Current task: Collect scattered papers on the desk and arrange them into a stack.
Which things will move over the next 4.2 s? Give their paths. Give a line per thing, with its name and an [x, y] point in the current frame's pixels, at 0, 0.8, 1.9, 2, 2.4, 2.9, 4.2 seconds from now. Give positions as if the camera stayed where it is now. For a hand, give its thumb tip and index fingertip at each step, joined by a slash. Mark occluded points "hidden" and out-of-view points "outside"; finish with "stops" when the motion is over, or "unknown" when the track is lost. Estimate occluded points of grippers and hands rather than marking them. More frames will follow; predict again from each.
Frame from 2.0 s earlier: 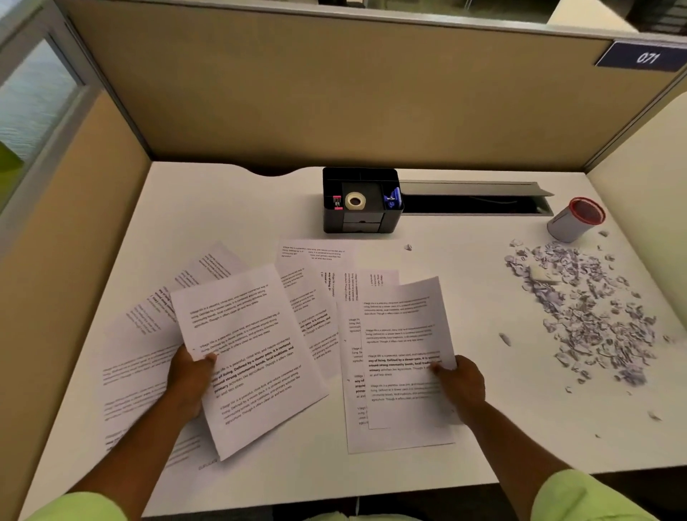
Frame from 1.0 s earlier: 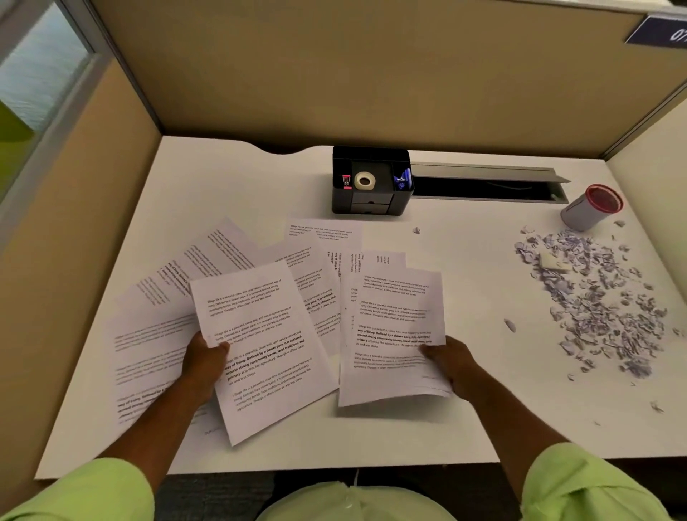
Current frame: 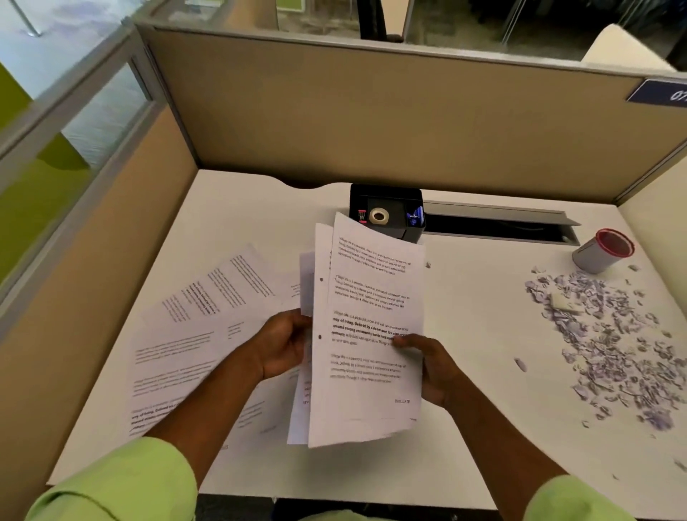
stack of printed papers: [301, 360] [375, 288] [365, 311] [368, 306] [358, 294] [344, 265] [351, 299]
left hand: [322, 324]/[336, 316] [322, 296]/[322, 265] [324, 300]/[321, 276] [328, 304]/[322, 279] [318, 288]/[314, 275] [317, 291]/[310, 279] [297, 306]/[280, 324]
right hand: [390, 348]/[377, 335] [403, 305]/[412, 283] [399, 318]/[405, 297] [401, 318]/[407, 296] [395, 297]/[409, 293] [395, 305]/[396, 289] [402, 321]/[408, 310]

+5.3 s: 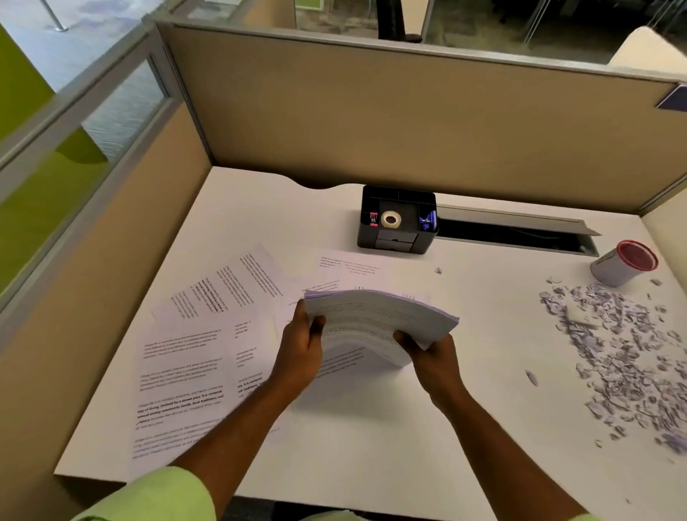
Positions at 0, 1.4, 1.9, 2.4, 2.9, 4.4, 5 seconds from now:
stack of printed papers: [370, 324] [236, 352] [239, 358] [233, 368] [231, 358] [246, 366] [243, 363]
printed paper sheet: [336, 362] [294, 323] [290, 314] [294, 323] [316, 317] [354, 291] [361, 309]
printed paper sheet: hidden [310, 296] [310, 296] [310, 296] [310, 296] [295, 303] [322, 366]
left hand: [322, 316]/[324, 296] [193, 354]/[195, 341] [198, 355]/[199, 344] [191, 365]/[192, 356] [192, 351]/[195, 340] [211, 359]/[213, 349] [205, 355]/[206, 345]
right hand: [398, 332]/[404, 311] [337, 351]/[382, 341] [336, 356]/[368, 346] [354, 361]/[382, 345] [391, 345]/[398, 347] [362, 344]/[409, 331] [408, 350]/[410, 339]

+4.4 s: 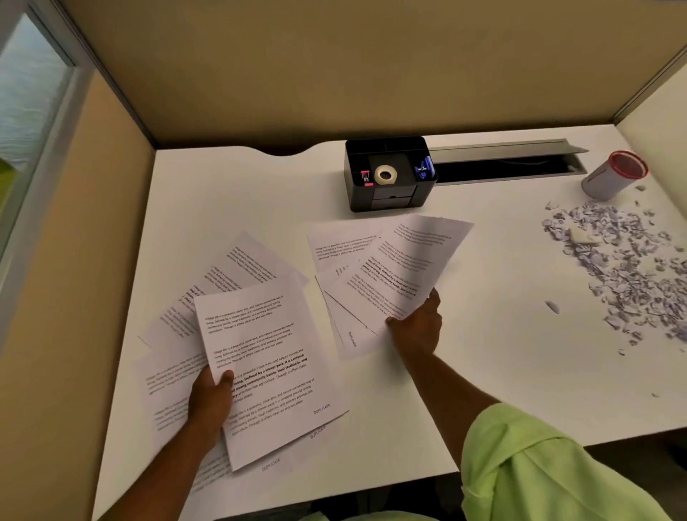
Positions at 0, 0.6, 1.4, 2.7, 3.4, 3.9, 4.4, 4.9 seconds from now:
stack of printed papers: [268, 368] [266, 367] [266, 375] [375, 327] [383, 225] [401, 286] [393, 286] [401, 283]
printed paper sheet: [399, 269] [410, 282] [357, 291] [365, 284] hidden hidden hidden hidden
printed paper sheet: [360, 306] [437, 382] [398, 286] hidden hidden hidden hidden hidden
printed paper sheet: [339, 256] [339, 256] [367, 373] hidden hidden hidden hidden hidden
left hand: [228, 373]/[226, 360] [222, 371]/[218, 359] [222, 385]/[220, 373] [314, 323]/[313, 306] [354, 275]/[335, 248] [351, 277]/[341, 264] [348, 285]/[338, 269] [361, 295]/[349, 275]
right hand: [387, 316]/[431, 291] [439, 311]/[437, 300] [378, 314]/[414, 301] [424, 304]/[418, 289] [434, 269]/[439, 237] [436, 276]/[439, 247] [424, 279]/[433, 254] [434, 281]/[429, 279]

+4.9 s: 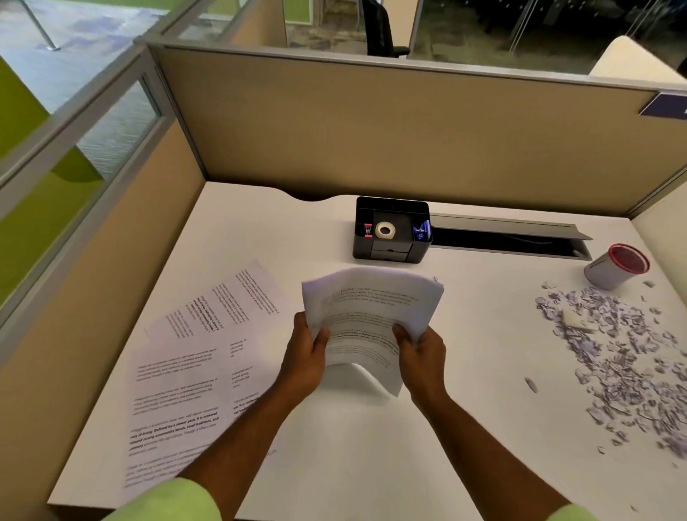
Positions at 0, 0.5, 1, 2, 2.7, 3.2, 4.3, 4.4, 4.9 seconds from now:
stack of printed papers: [365, 324] [374, 302] [367, 309] [368, 330] [361, 336] [356, 320] [364, 325] stops
left hand: [327, 327]/[320, 308] [309, 319]/[263, 305] [337, 275]/[342, 268] [307, 341]/[307, 326] [298, 342]/[293, 327] [304, 326]/[301, 319] [318, 305]/[319, 298] [319, 305]/[319, 295] [323, 304]/[322, 290]
right hand: [397, 329]/[393, 326] [405, 318]/[407, 303] [396, 296]/[384, 283] [418, 347]/[420, 336] [417, 345]/[420, 332] [418, 336]/[418, 327] [413, 309]/[422, 272] [410, 309]/[405, 272] [409, 307]/[407, 273]

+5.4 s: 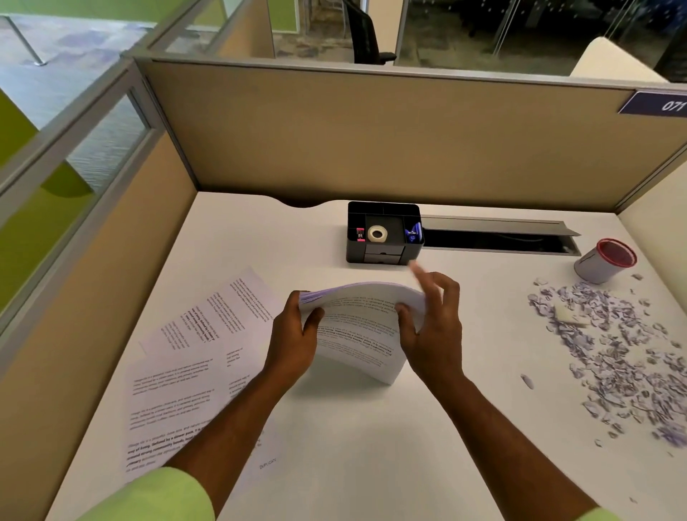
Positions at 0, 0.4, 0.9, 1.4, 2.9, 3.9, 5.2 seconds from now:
stack of printed papers: [361, 329] [364, 297] [361, 319] [361, 323] [357, 335] [340, 372] [359, 386]
printed paper sheet: [170, 419] [170, 419] [170, 419] [170, 419] [170, 419] [169, 431] [206, 411]
left hand: [317, 305]/[316, 295] [317, 302]/[313, 287] [326, 329]/[319, 313] [326, 331]/[317, 313] [310, 346]/[310, 329] [185, 439]/[135, 447] [230, 441]/[176, 422]
right hand: [401, 304]/[417, 264] [406, 295]/[411, 280] [393, 330]/[393, 312] [397, 318]/[395, 276] [387, 347]/[386, 334] [359, 383]/[362, 376] [370, 404]/[378, 395]

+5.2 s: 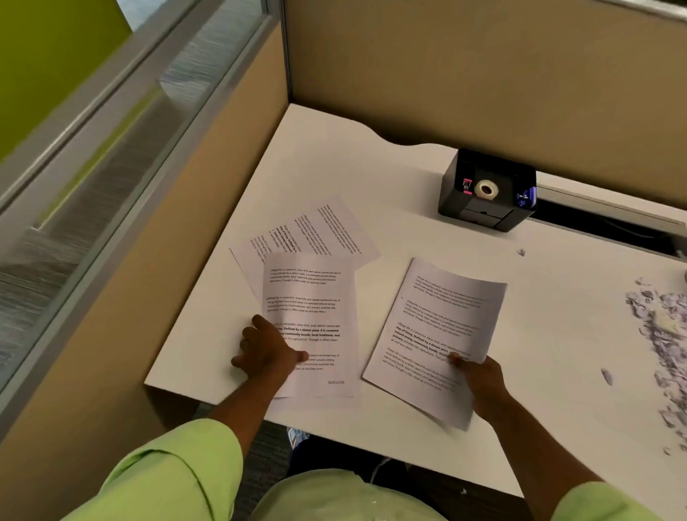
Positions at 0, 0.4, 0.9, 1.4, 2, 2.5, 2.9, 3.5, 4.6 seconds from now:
stack of printed papers: [437, 338] [440, 343] [445, 343] [450, 341] [443, 315] [450, 294] [478, 277] [457, 281] [456, 290]
printed paper sheet: [308, 324] [323, 325] [339, 323] [385, 301] [441, 294] [470, 294] hidden hidden hidden
printed paper sheet: [313, 403] [313, 403] [334, 394] [365, 388] [407, 380] hidden hidden hidden hidden
left hand: [310, 357]/[262, 327] [310, 358]/[289, 337] [318, 337]/[301, 318] [355, 276]/[348, 266] [392, 285]/[378, 264] [410, 297]/[400, 264] [426, 283]/[411, 241] [416, 266]/[417, 245] [419, 285]/[414, 262]
right hand: [448, 357]/[454, 351] [453, 360]/[457, 354] [461, 361]/[464, 355] [465, 358]/[467, 350] [470, 332]/[458, 319] [486, 298]/[490, 289] [505, 302]/[546, 271] [495, 286]/[505, 267] [481, 308]/[484, 290]

